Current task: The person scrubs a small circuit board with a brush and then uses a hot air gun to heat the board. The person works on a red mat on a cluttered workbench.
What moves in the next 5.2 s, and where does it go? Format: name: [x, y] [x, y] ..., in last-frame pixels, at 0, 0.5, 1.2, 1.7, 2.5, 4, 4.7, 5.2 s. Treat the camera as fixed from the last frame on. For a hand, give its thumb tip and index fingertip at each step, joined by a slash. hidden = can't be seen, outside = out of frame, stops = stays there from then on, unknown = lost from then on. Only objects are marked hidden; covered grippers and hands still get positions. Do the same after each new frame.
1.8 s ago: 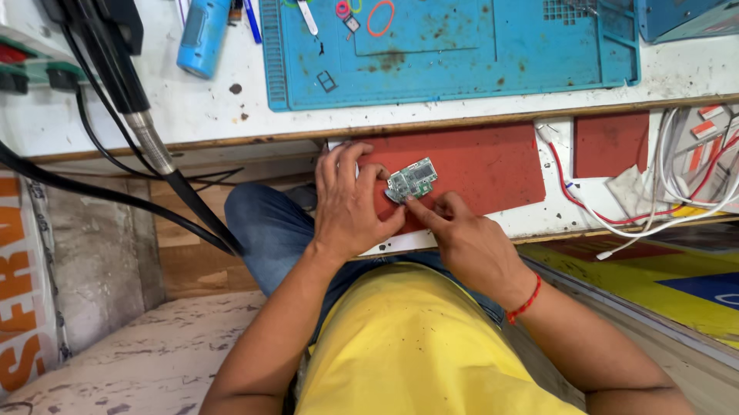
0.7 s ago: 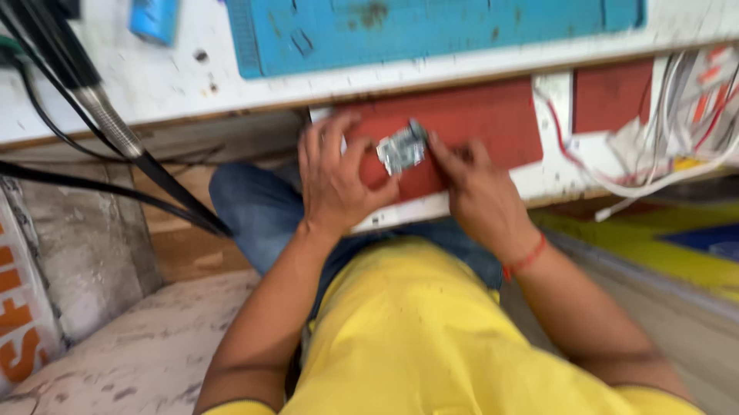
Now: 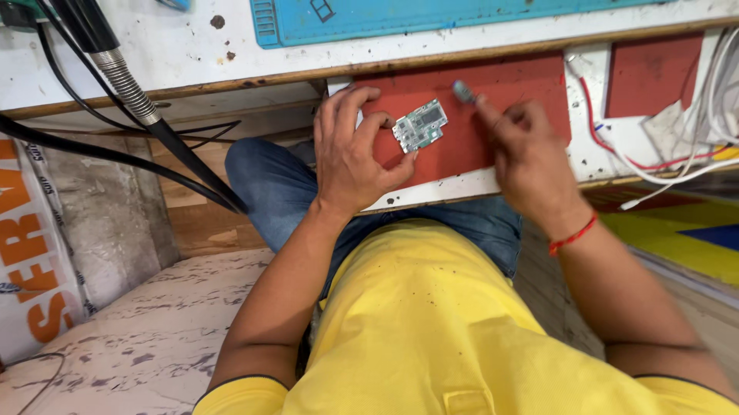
purple and teal toothbrush: [465, 93] [432, 119] [426, 101] [421, 133] [427, 133] [424, 129] [420, 137] [416, 136]
right hand: [501, 145]/[476, 102] [475, 165]/[446, 128] [475, 158]/[444, 119] [467, 174]/[435, 140] [472, 165]/[435, 131] [473, 164]/[433, 129] [469, 169]/[431, 137] [474, 178]/[435, 141]

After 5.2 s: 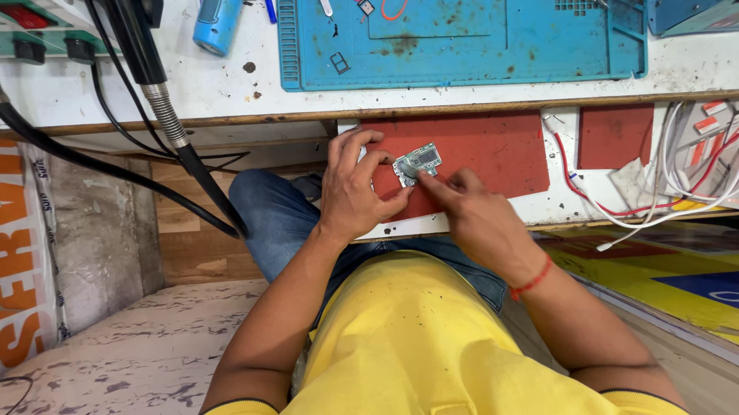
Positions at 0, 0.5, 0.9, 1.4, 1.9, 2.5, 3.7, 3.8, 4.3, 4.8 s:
purple and teal toothbrush: [410, 171] [428, 150] [428, 143] [430, 142] [428, 139] [419, 158] [427, 169] [431, 141] stops
right hand: [461, 210]/[427, 176] [467, 197]/[440, 157] [466, 187]/[442, 152] [465, 191]/[443, 152] [463, 188]/[441, 149] [445, 196]/[422, 159] [463, 196]/[432, 161] [468, 192]/[441, 152] [467, 183]/[447, 149] [469, 185]/[447, 152]

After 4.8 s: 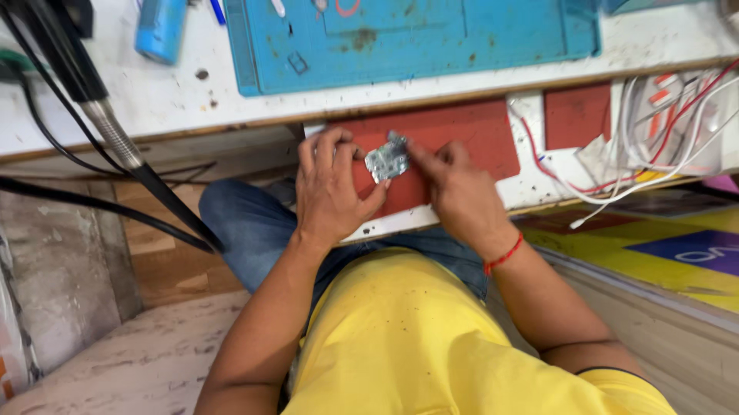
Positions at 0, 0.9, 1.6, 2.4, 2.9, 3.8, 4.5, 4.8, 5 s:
purple and teal toothbrush: [400, 141] [384, 180] [394, 155] [396, 153] [389, 164] [401, 164] [384, 176] [392, 172] [378, 183]
small green circuit board: [387, 160] [392, 180] [389, 175] [391, 171] stops
right hand: [437, 183]/[412, 153] [434, 202]/[400, 170] [434, 197]/[402, 162] [441, 200]/[406, 163] [432, 202]/[399, 168] [440, 196]/[413, 162] [431, 199]/[400, 166] [429, 193]/[400, 164] [434, 200]/[396, 171]

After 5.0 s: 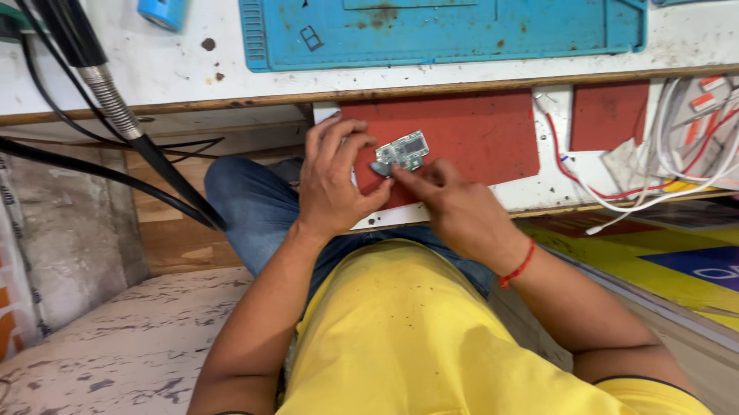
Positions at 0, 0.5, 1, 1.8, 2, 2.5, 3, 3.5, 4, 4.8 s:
purple and teal toothbrush: [382, 168] [401, 166] [378, 155] [549, 131] [614, 100] [416, 138] [402, 160] [399, 158] [401, 158] [418, 143]
right hand: [441, 190]/[403, 156] [445, 202]/[416, 165] [432, 197]/[397, 160] [572, 117]/[556, 95] [645, 74]/[648, 40] [452, 184]/[425, 146] [453, 191]/[423, 156] [451, 189]/[419, 152] [453, 197]/[421, 160] [453, 182]/[428, 143]

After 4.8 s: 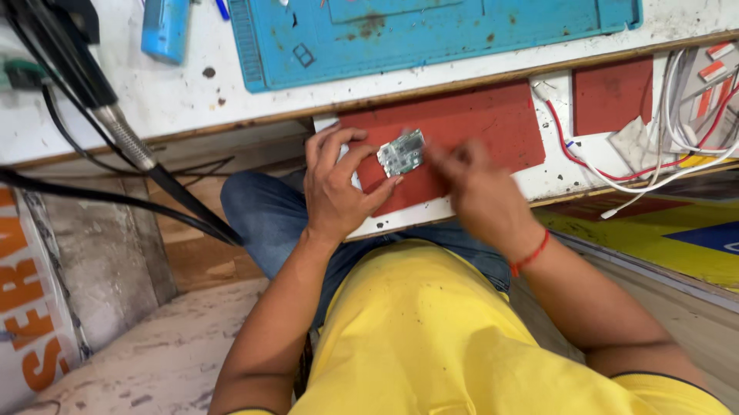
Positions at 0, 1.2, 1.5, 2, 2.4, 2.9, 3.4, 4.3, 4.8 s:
purple and teal toothbrush: [413, 144] [393, 167] [395, 159] [397, 163] [405, 138] [408, 136] [406, 134] [414, 129] [412, 124]
right hand: [451, 178]/[424, 142] [446, 188]/[411, 154] [446, 183]/[411, 149] [449, 188]/[415, 155] [443, 181]/[413, 148] [449, 186]/[414, 153] [450, 184]/[419, 146] [450, 170]/[418, 141] [454, 169]/[424, 133]

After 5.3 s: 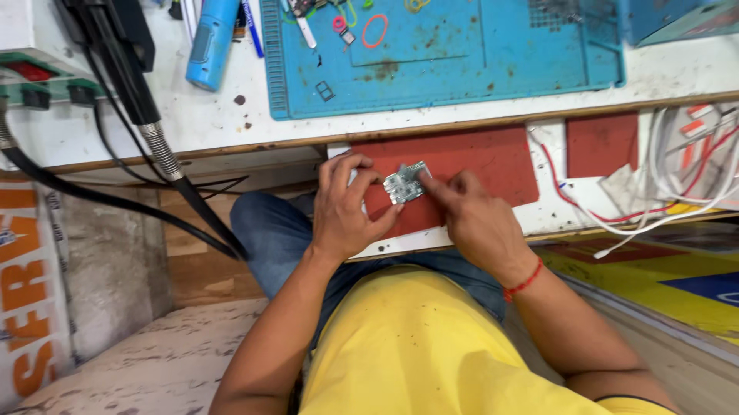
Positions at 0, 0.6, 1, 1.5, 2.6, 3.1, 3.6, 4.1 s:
purple and teal toothbrush: [411, 172] [404, 184] [417, 162] [410, 155] [399, 185] [399, 185] [391, 183] [508, 159]
small green circuit board: [406, 183] [407, 183] [405, 185] [403, 181] [408, 186] [409, 186] [408, 184] [386, 191]
left hand: [393, 202]/[377, 176] [393, 201]/[377, 178] [393, 206]/[376, 182] [395, 203]/[376, 182] [395, 204]/[380, 179] [397, 204]/[379, 180] [394, 207]/[378, 177] [216, 143]/[171, 135]
right hand: [451, 209]/[421, 176] [445, 213]/[412, 181] [451, 205]/[424, 174] [445, 202]/[413, 174] [445, 208]/[413, 183] [447, 207]/[417, 182] [436, 212]/[403, 186] [503, 171]/[511, 146]

